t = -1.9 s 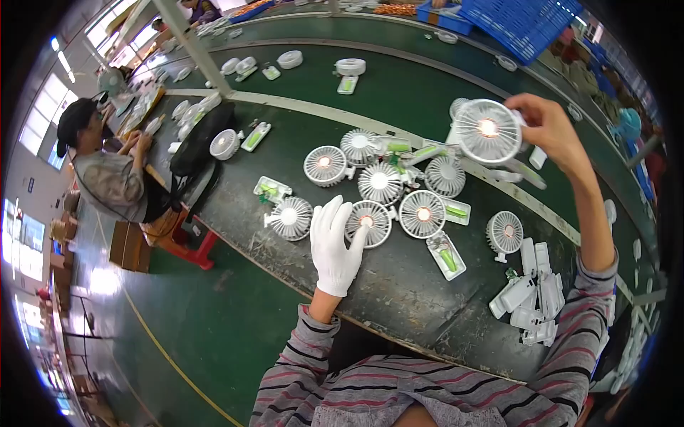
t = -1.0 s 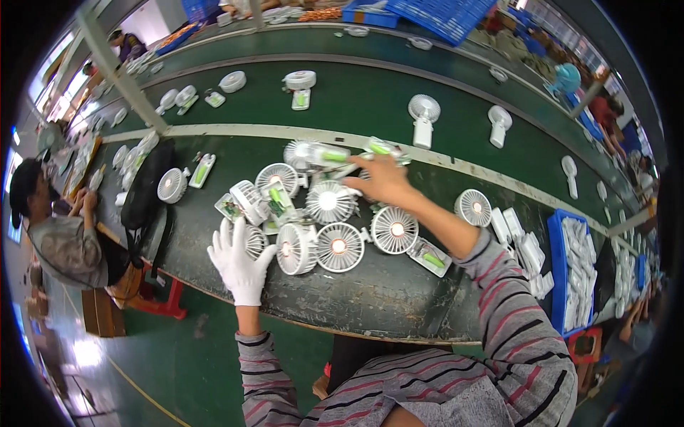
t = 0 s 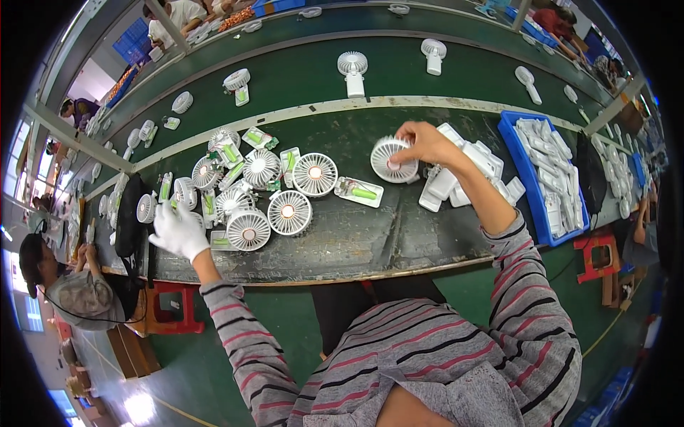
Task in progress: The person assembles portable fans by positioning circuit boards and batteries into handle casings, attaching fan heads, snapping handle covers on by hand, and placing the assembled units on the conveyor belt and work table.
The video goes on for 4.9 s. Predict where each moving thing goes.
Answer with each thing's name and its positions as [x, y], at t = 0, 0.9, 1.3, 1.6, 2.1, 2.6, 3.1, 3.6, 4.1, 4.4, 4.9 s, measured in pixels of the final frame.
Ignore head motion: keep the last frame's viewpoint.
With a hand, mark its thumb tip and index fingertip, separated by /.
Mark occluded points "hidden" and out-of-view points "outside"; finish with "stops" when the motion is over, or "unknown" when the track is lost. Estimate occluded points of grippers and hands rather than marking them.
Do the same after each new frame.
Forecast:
white portable fan with battery handle: [393, 160] [446, 165] [427, 204] [397, 201] [380, 209] [373, 205] [364, 213] [358, 221] [355, 222] [353, 222] [347, 206]
left hand: [179, 201]/[167, 202] [411, 243]/[404, 220] [382, 241]/[380, 226] [397, 254]/[396, 237] [386, 237]/[397, 244] [380, 231]/[396, 237] [376, 242]/[385, 239] [372, 245]/[385, 241] [373, 244]/[384, 242] [372, 244]/[383, 241] [368, 231]/[375, 226]
right hand: [395, 159]/[400, 140] [452, 153]/[435, 138] [430, 196]/[420, 179] [397, 197]/[395, 186] [386, 209]/[384, 192] [411, 243]/[401, 237] [400, 261]/[395, 252] [395, 247]/[392, 240] [391, 248]/[383, 238] [397, 257]/[382, 232] [381, 239]/[379, 233]

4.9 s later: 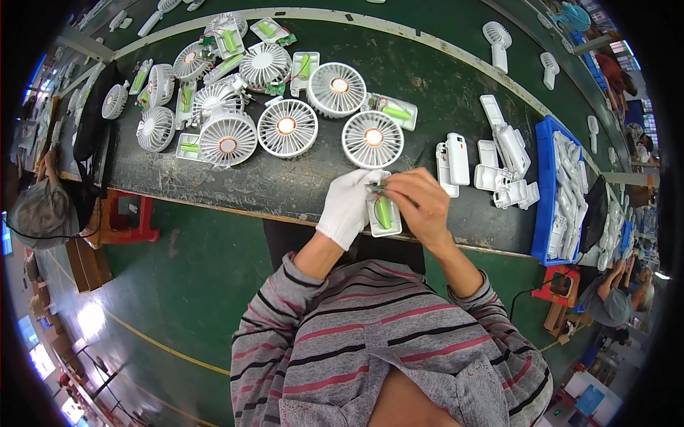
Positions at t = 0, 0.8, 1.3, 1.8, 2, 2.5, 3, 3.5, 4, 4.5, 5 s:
white portable fan with battery handle: [373, 143] [377, 157] [369, 158] [370, 160] [370, 159] [369, 162] [364, 159] [351, 153] [333, 144] [334, 142] [345, 136]
white plastic handle cover: [457, 159] [457, 159] [457, 159] [457, 159] [457, 159] [457, 159] [457, 159] [457, 159] [445, 144] [431, 178] [420, 176]
left hand: [375, 176]/[385, 173] [373, 188]/[385, 188] [363, 188]/[376, 188] [366, 190]/[377, 191] [374, 198]/[382, 194] [374, 204]/[382, 199] [375, 201]/[380, 196] [368, 192]/[377, 182] [354, 183]/[361, 169] [353, 178]/[361, 166] [347, 154]/[377, 153]
right hand: [391, 192]/[392, 186] [399, 198]/[398, 193] [392, 199]/[389, 193] [394, 208]/[386, 200] [392, 209]/[386, 202] [385, 207]/[390, 202] [387, 210]/[391, 212] [407, 186]/[415, 185] [445, 162]/[459, 138] [424, 197]/[438, 160] [418, 192]/[433, 163]

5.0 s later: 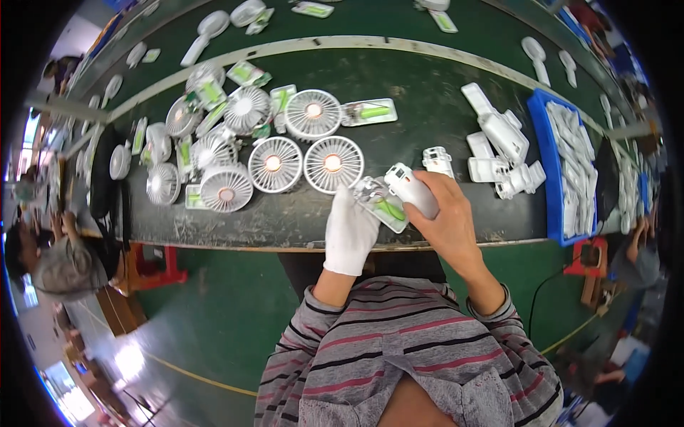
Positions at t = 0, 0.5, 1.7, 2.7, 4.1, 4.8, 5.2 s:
white portable fan with battery handle: [335, 167] [351, 166] [422, 14] hidden [509, 50] stops
white portable fan with battery handle: hidden hidden outside [441, 3] [391, 194] [419, 235] [405, 214]
white plastic handle cover: [411, 191] [385, 199] [432, 31] hidden [522, 76] stops
left hand: [339, 183]/[368, 175] [378, 194]/[380, 186] [371, 147]/[367, 129] [411, 127]/[351, 77] [393, 222]/[404, 230] [416, 281]/[414, 271] [403, 250]/[409, 252]
right hand: [412, 207]/[421, 176] [389, 222]/[387, 194] [423, 33]/[439, 26] outside [402, 202]/[400, 179] [425, 246]/[426, 213] [410, 224]/[406, 183]

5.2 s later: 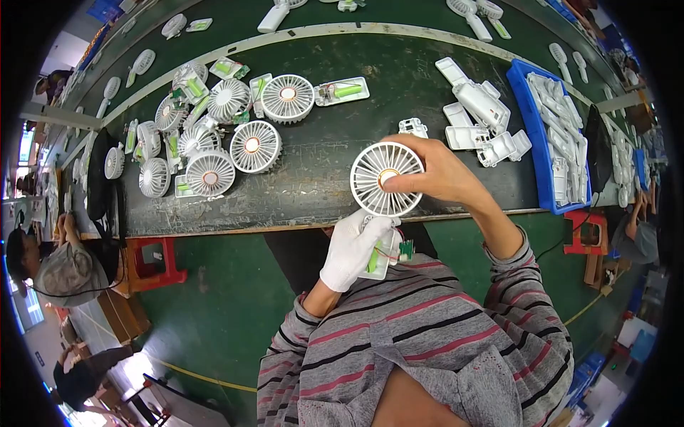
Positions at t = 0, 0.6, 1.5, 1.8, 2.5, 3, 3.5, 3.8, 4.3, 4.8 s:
white portable fan with battery handle: [387, 181] [349, 170] [354, 168] [355, 167] [357, 167] [355, 167] [354, 168] [348, 168] stops
left hand: [387, 217]/[395, 220] [356, 202]/[374, 200] [357, 196]/[372, 191] [356, 195]/[371, 191] [357, 196]/[370, 192] [359, 197]/[368, 193] [363, 199]/[374, 190] [362, 197]/[372, 190] [365, 195]/[374, 191] [357, 195]/[371, 191]
right hand: [390, 186]/[384, 149] [374, 194]/[368, 180] [379, 216]/[377, 208] [383, 200]/[381, 193] [382, 207]/[374, 203] [381, 209]/[371, 205] [377, 214]/[382, 209] [381, 205]/[388, 201] [378, 203]/[385, 195] [385, 184]/[387, 173]

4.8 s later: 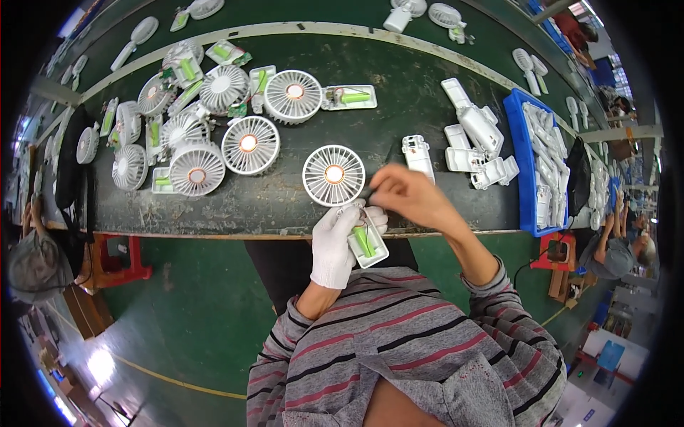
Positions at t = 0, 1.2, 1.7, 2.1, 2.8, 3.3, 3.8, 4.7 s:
white portable fan with battery handle: [335, 178] [327, 159] [330, 159] [340, 160] [345, 167] [335, 164] [343, 150] [344, 154]
white plastic handle cover: [418, 158] [382, 188] [376, 194] [388, 198] [391, 212] [382, 201] [386, 192] [414, 178]
left hand: [351, 207]/[363, 204] [347, 175]/[360, 167] [369, 178]/[373, 169] [380, 187]/[378, 168] [380, 197]/[385, 175] [366, 186]/[374, 178] [373, 192]/[373, 170] [372, 183]/[385, 167]
right hand: [379, 198]/[381, 187] [379, 204]/[385, 168] [377, 211]/[375, 176] [384, 213]/[394, 182] [380, 220]/[383, 218] [387, 222]/[389, 188] [390, 212]/[393, 182] [415, 206]/[426, 174]

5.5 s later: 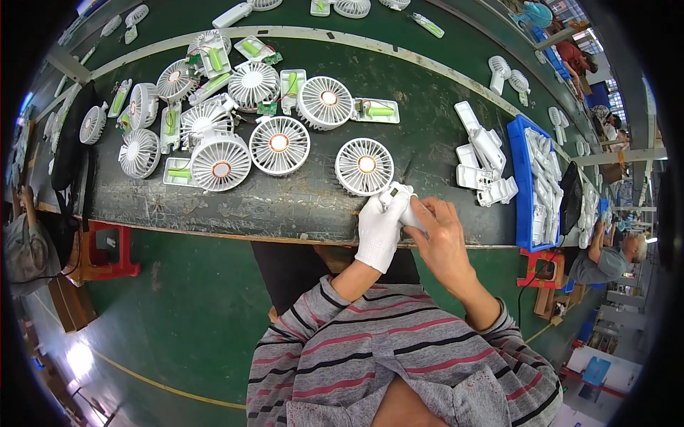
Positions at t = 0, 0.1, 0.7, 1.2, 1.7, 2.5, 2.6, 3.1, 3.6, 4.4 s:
white portable fan with battery handle: [366, 169] [364, 168] [344, 174] [363, 163] [375, 162] [456, 58] [476, 63] [495, 69] [503, 77] [503, 77]
white portable fan with battery handle: [459, 7] [459, 7] [459, 7] [459, 7] [459, 7] [459, 7] [459, 7] [459, 7] [493, 14] [522, 68]
white plastic handle cover: [407, 208] [407, 207] [386, 211] [393, 219] [391, 220] [467, 86] [483, 84] [494, 89] [503, 93] [503, 93]
left hand: [401, 193]/[405, 187] [401, 193]/[405, 187] [391, 197]/[395, 189] [413, 215]/[415, 190] [415, 216]/[412, 190] [359, 175]/[368, 159] [359, 176]/[369, 160] [356, 175]/[366, 159] [356, 168]/[373, 151] [354, 113]/[357, 101]
right hand: [415, 230]/[417, 198] [415, 227]/[415, 196] [411, 234]/[416, 208] [403, 250]/[402, 256] [404, 249]/[403, 250] [480, 73]/[476, 89] [490, 71]/[489, 86] [484, 70]/[491, 66] [463, 69]/[470, 66] [448, 87]/[442, 102]

